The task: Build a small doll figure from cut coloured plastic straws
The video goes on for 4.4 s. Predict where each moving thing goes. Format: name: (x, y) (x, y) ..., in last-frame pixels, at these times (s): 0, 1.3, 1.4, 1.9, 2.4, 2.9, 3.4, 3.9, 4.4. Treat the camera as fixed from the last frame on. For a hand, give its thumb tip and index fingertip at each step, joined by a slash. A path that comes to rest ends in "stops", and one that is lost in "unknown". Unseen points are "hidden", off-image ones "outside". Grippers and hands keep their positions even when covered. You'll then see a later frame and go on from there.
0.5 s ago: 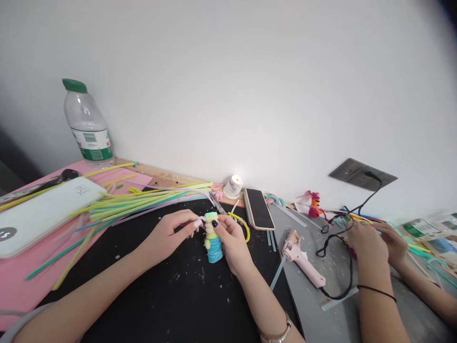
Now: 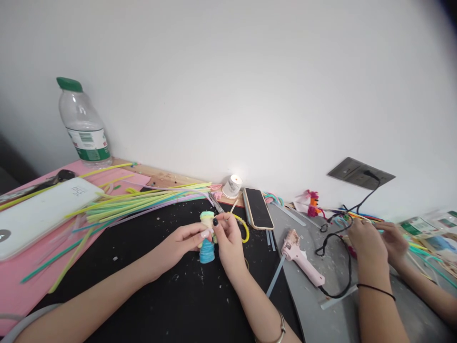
blue, yellow and green doll figure: (207, 238) (197, 225) (194, 218) (191, 218) (185, 213) (153, 193) (185, 212) (186, 230) (184, 238)
left hand: (209, 231)/(212, 242) (205, 231)/(205, 228) (205, 231)/(203, 228) (203, 229)/(198, 229) (197, 220)/(195, 220) (159, 192)/(158, 182) (192, 216)/(196, 213) (196, 222)/(202, 210) (178, 204)/(181, 197)
right hand: (215, 222)/(217, 220) (214, 224)/(215, 221) (210, 227)/(209, 224) (204, 234)/(203, 230) (208, 231)/(203, 228) (207, 237)/(196, 237) (219, 230)/(212, 214) (221, 226)/(214, 217) (224, 223)/(217, 224)

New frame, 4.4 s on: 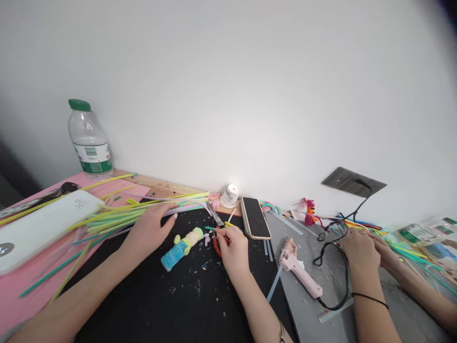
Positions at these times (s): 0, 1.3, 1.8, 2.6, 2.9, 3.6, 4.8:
short yellow-green fuzzy straw: hidden hidden hidden (139, 171) (137, 164) (211, 228) (225, 235)
right hand: (221, 233)/(215, 234) (225, 229)/(221, 246) (224, 229)/(219, 245) (223, 229)/(218, 245) (223, 230)/(218, 246) (203, 250)/(209, 223) (218, 232)/(215, 246)

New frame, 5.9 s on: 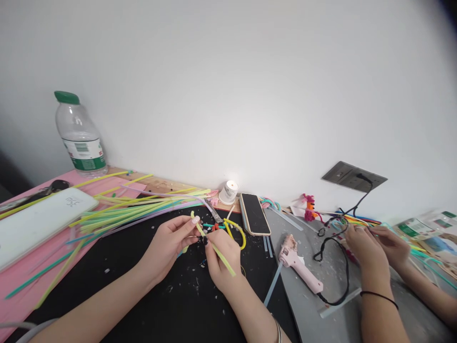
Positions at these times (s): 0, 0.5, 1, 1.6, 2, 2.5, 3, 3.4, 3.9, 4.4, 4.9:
short yellow-green fuzzy straw: (214, 247) (213, 248) (225, 235) (206, 232) (214, 230) (225, 224) (225, 223) (223, 223) (224, 223) (223, 229) (222, 232)
left hand: (200, 218)/(201, 225) (199, 217)/(199, 228) (207, 230)/(200, 244) (209, 266)/(199, 278) (213, 262)/(200, 273) (208, 243)/(207, 257) (208, 242)/(203, 253) (208, 243)/(204, 254) (207, 244)/(203, 254) (206, 245)/(202, 256) (209, 249)/(198, 263)
right hand: (210, 241)/(201, 244) (210, 238)/(204, 235) (217, 234)/(216, 251) (203, 242)/(209, 259) (205, 238)/(211, 257) (217, 227)/(219, 245) (217, 225)/(219, 242) (214, 227)/(218, 244) (213, 228)/(220, 244) (208, 235)/(214, 249) (210, 234)/(217, 252)

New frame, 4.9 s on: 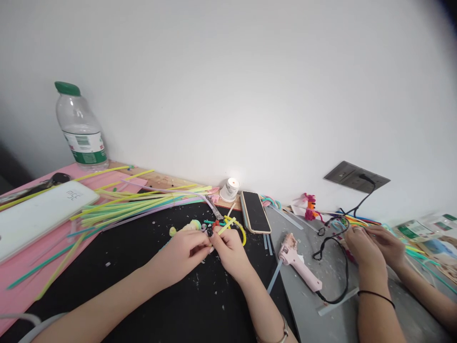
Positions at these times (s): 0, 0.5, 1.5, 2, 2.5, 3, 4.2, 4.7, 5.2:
short yellow-green fuzzy straw: (223, 229) (223, 233) (220, 231) (207, 226) (209, 226) (208, 232) (219, 230) stops
left hand: (209, 246)/(198, 259) (215, 252)/(204, 261) (208, 227)/(204, 236) (203, 220)/(202, 217) (205, 226)/(205, 223) (203, 229)/(204, 233) (203, 232)/(201, 242) (204, 233)/(199, 244) (208, 232)/(199, 246)
right hand: (211, 231)/(217, 249) (218, 230)/(226, 247) (219, 228)/(219, 244) (213, 228)/(205, 232) (214, 227)/(210, 230) (210, 231)/(209, 231) (210, 229)/(209, 238) (214, 227)/(214, 245) (215, 227)/(214, 242)

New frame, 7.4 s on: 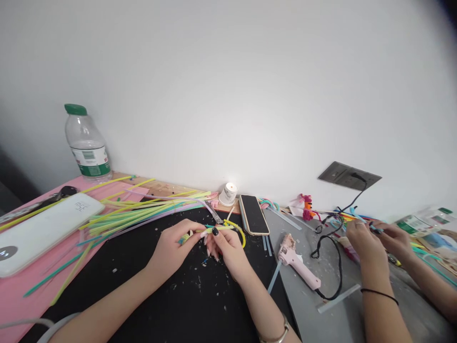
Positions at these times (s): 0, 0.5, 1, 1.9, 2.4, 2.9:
short yellow-green fuzzy straw: (216, 229) (208, 214) (207, 213) (208, 217) (204, 225) (202, 225)
pink hot glue gun: (296, 261) (296, 261) (293, 256) (247, 235) (240, 240) (233, 244)
left hand: (201, 231)/(204, 233) (196, 222)/(199, 216) (197, 223)/(200, 215) (196, 218)/(196, 226) (195, 219)/(191, 240) (194, 222)/(191, 240)
right hand: (213, 228)/(208, 245) (300, 256)/(296, 244) (299, 270)/(297, 255) (249, 247)/(246, 244) unknown

